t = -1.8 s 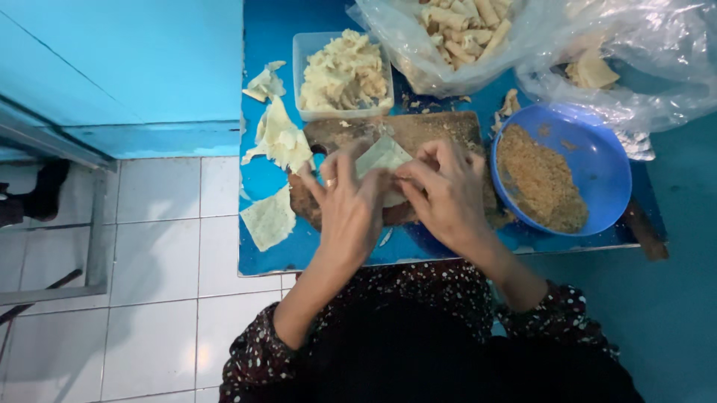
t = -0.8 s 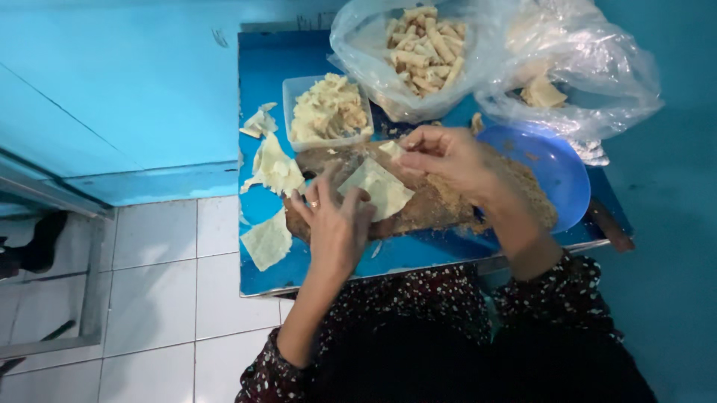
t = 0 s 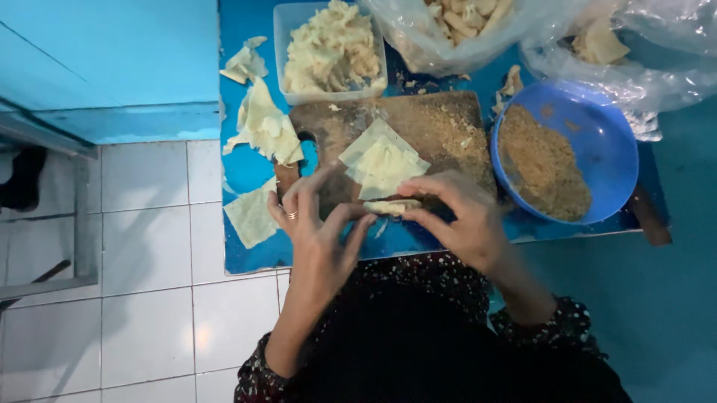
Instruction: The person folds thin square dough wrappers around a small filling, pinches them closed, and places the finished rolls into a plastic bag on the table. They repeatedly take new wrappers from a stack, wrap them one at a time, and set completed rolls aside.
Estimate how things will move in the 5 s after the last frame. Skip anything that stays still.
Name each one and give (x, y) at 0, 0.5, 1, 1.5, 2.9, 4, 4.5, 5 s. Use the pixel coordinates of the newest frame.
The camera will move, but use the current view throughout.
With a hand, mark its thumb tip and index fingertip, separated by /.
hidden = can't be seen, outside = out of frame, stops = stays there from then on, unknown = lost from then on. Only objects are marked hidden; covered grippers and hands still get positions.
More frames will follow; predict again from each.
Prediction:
thin pale dough wrapper: (390, 207) (391, 213) (389, 228) (371, 216) (359, 194) (381, 179) (379, 204) (385, 212)
small torn scrap of dough wrapper: hidden hidden (406, 231) (432, 212) (388, 158) hidden hidden hidden
left hand: (371, 220)/(360, 213) (371, 222)/(370, 210) (384, 226)/(387, 208) (358, 216)/(362, 203) (345, 200)/(346, 189) (364, 186)/(364, 167) (372, 216)/(372, 193) (387, 222)/(379, 206)
right hand: (408, 215)/(409, 182) (404, 225)/(402, 191) (412, 236)/(413, 211) (436, 219)/(433, 197) (395, 162)/(395, 153) (386, 196)/(382, 151) (405, 200)/(397, 161) (401, 212)/(405, 173)

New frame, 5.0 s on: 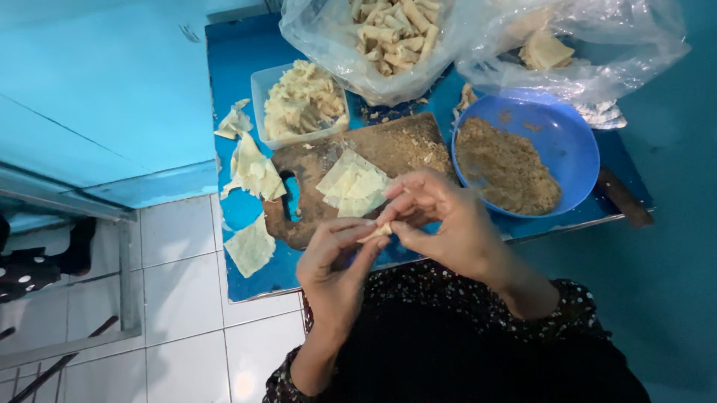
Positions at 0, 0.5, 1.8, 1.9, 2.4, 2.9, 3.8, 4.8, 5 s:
thin pale dough wrapper: (379, 232) (364, 213) hidden hidden hidden hidden hidden hidden hidden
left hand: (382, 241)/(371, 227) (376, 218)/(354, 193) (353, 213)/(343, 213) (353, 216)/(338, 217) (357, 217)/(352, 216) (364, 210)/(359, 199) (372, 207)/(364, 198) stops
right hand: (394, 230)/(392, 193) (377, 210)/(368, 166) (505, 173)/(511, 149) (476, 173)/(482, 150) (385, 201)/(381, 180) (414, 199)/(402, 188) (412, 199)/(415, 189) (408, 197)/(406, 182) (401, 197)/(397, 182)

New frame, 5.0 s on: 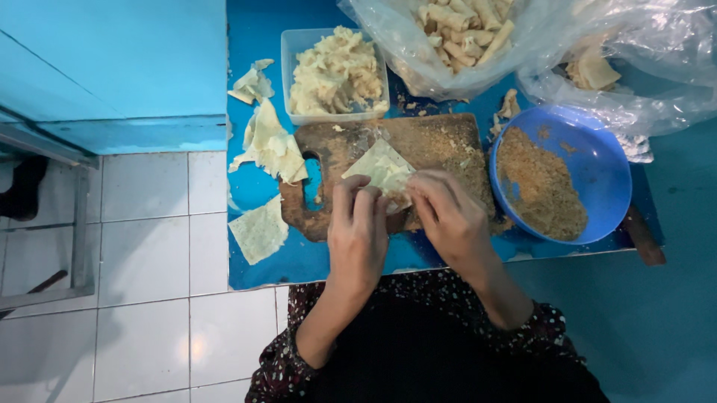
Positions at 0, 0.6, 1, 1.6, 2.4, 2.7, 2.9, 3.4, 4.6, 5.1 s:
left hand: (381, 199)/(376, 191) (383, 199)/(377, 191) (381, 197)/(377, 192) (377, 204)/(372, 196) (373, 188)/(363, 187) (375, 188)/(365, 184) (380, 185)/(364, 186) (369, 189)/(363, 177) (373, 200)/(376, 189) (377, 203)/(378, 190)
right hand: (410, 193)/(412, 178) (419, 189)/(411, 176) (412, 207)/(395, 190) (402, 225)/(403, 196) (394, 187)/(394, 179) (395, 188)/(395, 180) (394, 185)/(395, 179) (389, 185)/(395, 179) (405, 196)/(401, 178) (403, 182)/(410, 163)

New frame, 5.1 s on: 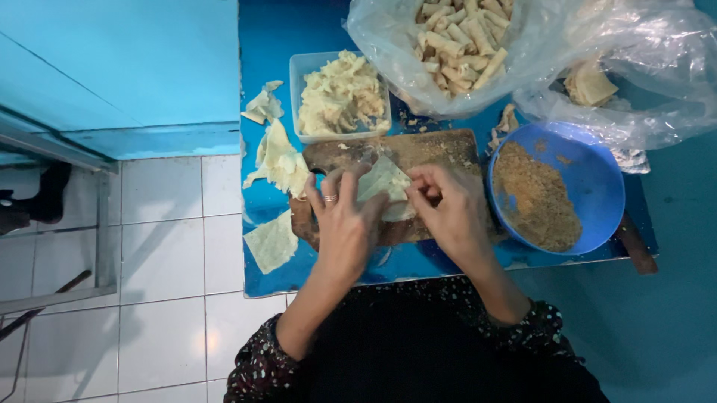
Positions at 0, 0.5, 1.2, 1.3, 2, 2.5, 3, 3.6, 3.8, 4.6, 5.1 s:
thin pale dough wrapper: (384, 184) (386, 184) (384, 174) (386, 176) (381, 176) (382, 172) (383, 164) (389, 166) (387, 169) (381, 225) (299, 238)
left hand: (382, 210)/(383, 197) (388, 212)/(384, 199) (384, 192)/(375, 188) (383, 196)/(375, 190) (379, 200)/(373, 192) (375, 192)/(373, 183) (378, 192)/(361, 167) (379, 190)/(358, 167) (380, 190)/(360, 166) (382, 241)/(375, 222) (306, 245)/(292, 230)
right hand: (407, 190)/(414, 172) (412, 195)/(407, 186) (396, 197)/(402, 182) (398, 198)/(412, 169) (393, 187)/(400, 176) (395, 184)/(397, 164) (384, 152)/(398, 144) (396, 179)/(397, 146) (395, 172)/(394, 158) (396, 230)/(390, 197) (363, 150)/(347, 132)

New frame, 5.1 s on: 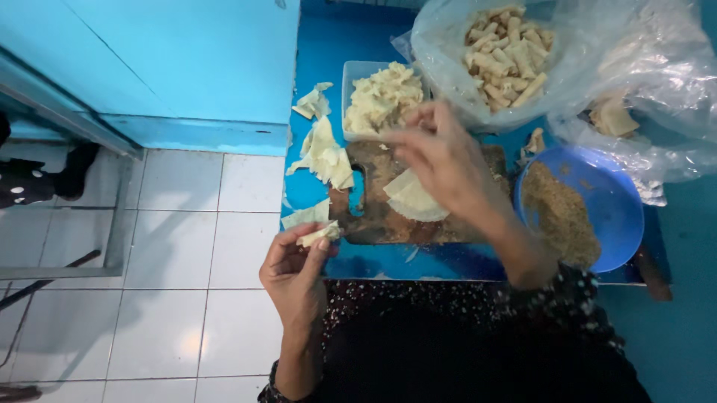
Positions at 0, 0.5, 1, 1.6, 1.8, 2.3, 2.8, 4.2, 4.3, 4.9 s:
thin pale dough wrapper: (319, 235) (345, 243) (353, 238) (361, 240) (375, 243) (379, 247) (392, 257) (397, 256) (394, 257) (397, 249)
left hand: (325, 243)/(313, 226) (352, 248)/(339, 227) (357, 245)/(345, 224) (364, 246)/(356, 229) (377, 252)/(370, 238) (383, 257)/(376, 243) (391, 268)/(387, 251) (396, 269)/(390, 247) (399, 271)/(393, 245) (398, 257)/(395, 237)
right hand: (392, 157)/(381, 138) (391, 142)/(392, 134) (396, 236)/(376, 218) (417, 243)/(392, 245) (394, 271)/(388, 226) (396, 257)/(395, 242) (409, 261)/(406, 246) (407, 269)/(421, 238) (411, 260)/(428, 235) (413, 257)/(429, 224)

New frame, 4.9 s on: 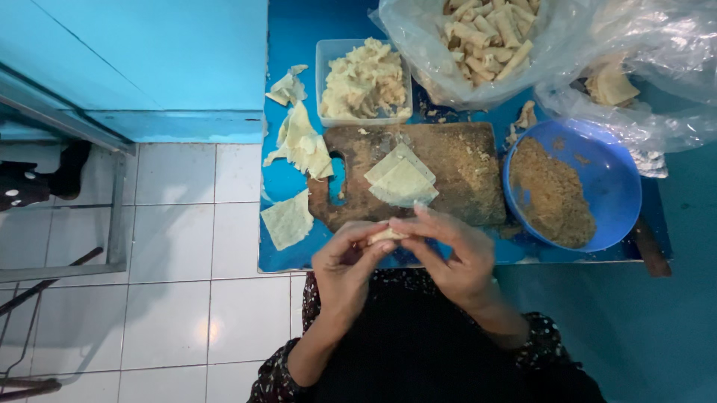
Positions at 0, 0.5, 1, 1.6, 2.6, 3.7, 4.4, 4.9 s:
thin pale dough wrapper: (388, 235) (426, 187) hidden hidden hidden hidden hidden hidden
thin pale dough wrapper: (401, 176) (401, 176) (401, 176) (401, 176) (401, 176) (402, 174) (401, 171) (398, 159)
left hand: (390, 242)/(386, 223) (379, 228)/(370, 197) (372, 191)/(363, 183) (354, 193)/(345, 186) (359, 196)/(356, 179) (381, 198)/(375, 175) (374, 209)/(376, 197) (382, 180)/(378, 167)
right hand: (404, 242)/(417, 208) (438, 190)/(459, 141) (417, 122)/(409, 97) (535, 184)/(553, 170) (400, 197)/(401, 178) (416, 197)/(425, 187) (409, 206)/(409, 188) (401, 176)/(403, 167)

